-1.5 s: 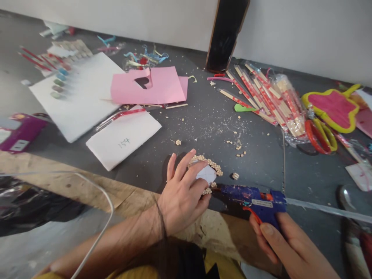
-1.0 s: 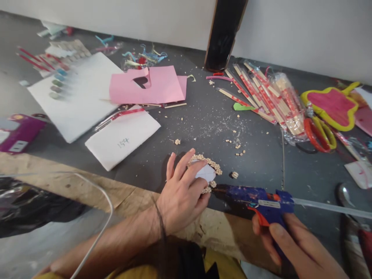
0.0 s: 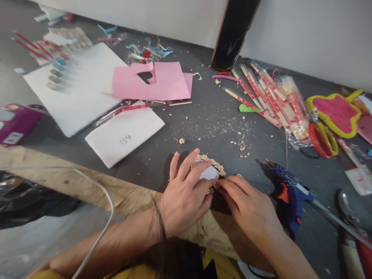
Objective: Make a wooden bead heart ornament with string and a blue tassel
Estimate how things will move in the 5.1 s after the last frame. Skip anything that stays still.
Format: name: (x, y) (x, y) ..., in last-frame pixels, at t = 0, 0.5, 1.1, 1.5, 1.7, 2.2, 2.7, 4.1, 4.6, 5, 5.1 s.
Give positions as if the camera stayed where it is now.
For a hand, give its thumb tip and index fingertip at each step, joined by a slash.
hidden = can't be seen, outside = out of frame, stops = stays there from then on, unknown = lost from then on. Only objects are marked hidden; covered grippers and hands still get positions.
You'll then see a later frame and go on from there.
white heart with wooden bead border: (209, 173) (209, 173) (209, 172) (210, 172) (209, 173) (208, 175) (205, 178) (200, 174) stops
small wooden bead cluster: (238, 175) (238, 175) (238, 175) (238, 175) (238, 175) (238, 175) (239, 178) (215, 182) (214, 183) (230, 190) (230, 190)
left hand: (210, 191)/(213, 185) (208, 191)/(214, 185) (209, 191)/(215, 183) (210, 191)/(213, 187) (209, 191)/(214, 186) (219, 203)/(212, 185) (194, 198)/(194, 171) (195, 193)/(196, 188) stops
right hand: (227, 188)/(217, 185) (231, 193)/(218, 190) (227, 191)/(213, 185) (224, 190)/(216, 183) (225, 192)/(214, 188) (227, 193)/(217, 185) (245, 181)/(232, 166) (218, 190)/(214, 182) (217, 190)/(212, 182) (256, 197)/(253, 186) (243, 199)/(243, 188)

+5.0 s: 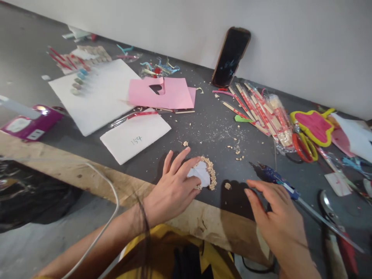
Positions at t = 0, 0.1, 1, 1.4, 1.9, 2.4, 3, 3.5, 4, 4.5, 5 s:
small wooden bead cluster: (227, 186) (227, 186) (205, 190) (205, 189) (205, 190) (205, 189) (210, 186) stops
left hand: (197, 187)/(199, 187) (197, 187)/(198, 187) (197, 186)/(197, 186) (196, 187)/(197, 185) (197, 187)/(196, 186) (196, 187)/(197, 185) (202, 188)/(204, 186) stops
right hand: (248, 191)/(245, 182) (238, 194)/(238, 185) (210, 194)/(206, 188) (209, 193)/(206, 191) (209, 194)/(208, 192) (209, 192)/(207, 188) (210, 191)/(211, 186) (221, 194)/(217, 187) stops

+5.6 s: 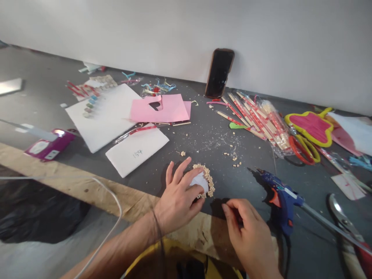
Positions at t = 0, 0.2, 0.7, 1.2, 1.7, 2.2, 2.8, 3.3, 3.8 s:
left hand: (202, 197)/(202, 195) (203, 196)/(202, 196) (202, 195)/(201, 194) (200, 195)/(201, 194) (181, 195)/(181, 173) (184, 189)/(186, 172) (185, 183)/(194, 168) (201, 193)/(202, 193) (201, 193)/(203, 193)
right hand: (228, 205)/(226, 207) (231, 207)/(225, 204) (217, 201)/(214, 196) (212, 200)/(207, 196) (208, 199)/(205, 194) (209, 199)/(206, 193) (210, 199)/(207, 196) (210, 199)/(207, 196) (255, 210)/(256, 203)

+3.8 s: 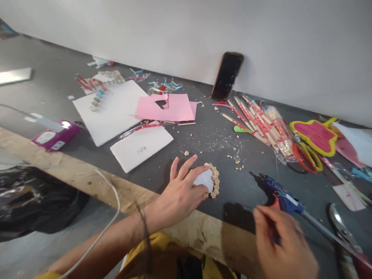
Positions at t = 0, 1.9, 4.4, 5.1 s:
blue hot glue gun: (284, 200) hidden hidden (265, 202)
left hand: (203, 193)/(205, 193) (198, 192)/(203, 189) stops

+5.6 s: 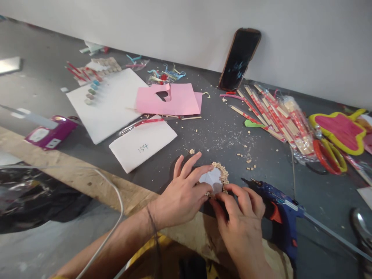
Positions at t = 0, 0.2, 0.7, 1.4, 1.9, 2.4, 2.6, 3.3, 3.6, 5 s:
blue hot glue gun: (282, 208) (282, 208) (282, 208) (282, 208) (282, 208) (285, 200) (288, 203) (284, 198) stops
small wooden bead cluster: (192, 152) (192, 152) (192, 152) (192, 152) (192, 152) (193, 153) (199, 165) hidden hidden hidden
left hand: (206, 194)/(210, 193) (206, 195)/(210, 192) (210, 202)/(214, 194) (212, 200)/(214, 196) (198, 186)/(205, 182) (192, 154)/(194, 153) (201, 171)/(201, 168) (216, 204)/(217, 201) (193, 185)/(196, 177) (199, 186)/(203, 171)
right hand: (216, 198)/(218, 194) (216, 198)/(218, 194) (234, 214)/(235, 205) (228, 205)/(231, 194) (276, 230)/(285, 211) (285, 219)/(293, 202) (290, 240)/(294, 220) (236, 227)/(232, 216) (220, 210)/(224, 209) (226, 202)/(227, 198)

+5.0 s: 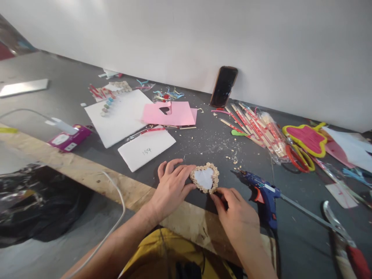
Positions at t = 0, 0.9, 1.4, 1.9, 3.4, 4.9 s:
left hand: (193, 181)/(196, 169) (196, 183)/(197, 167) (197, 181)/(198, 166) (197, 182)/(199, 166) (203, 184)/(209, 177) (195, 175)/(201, 157)
right hand: (215, 193)/(217, 192) (226, 188)/(225, 179) (222, 184)/(219, 175) (227, 182)/(224, 173) (213, 188)/(209, 186) (208, 186)/(206, 183)

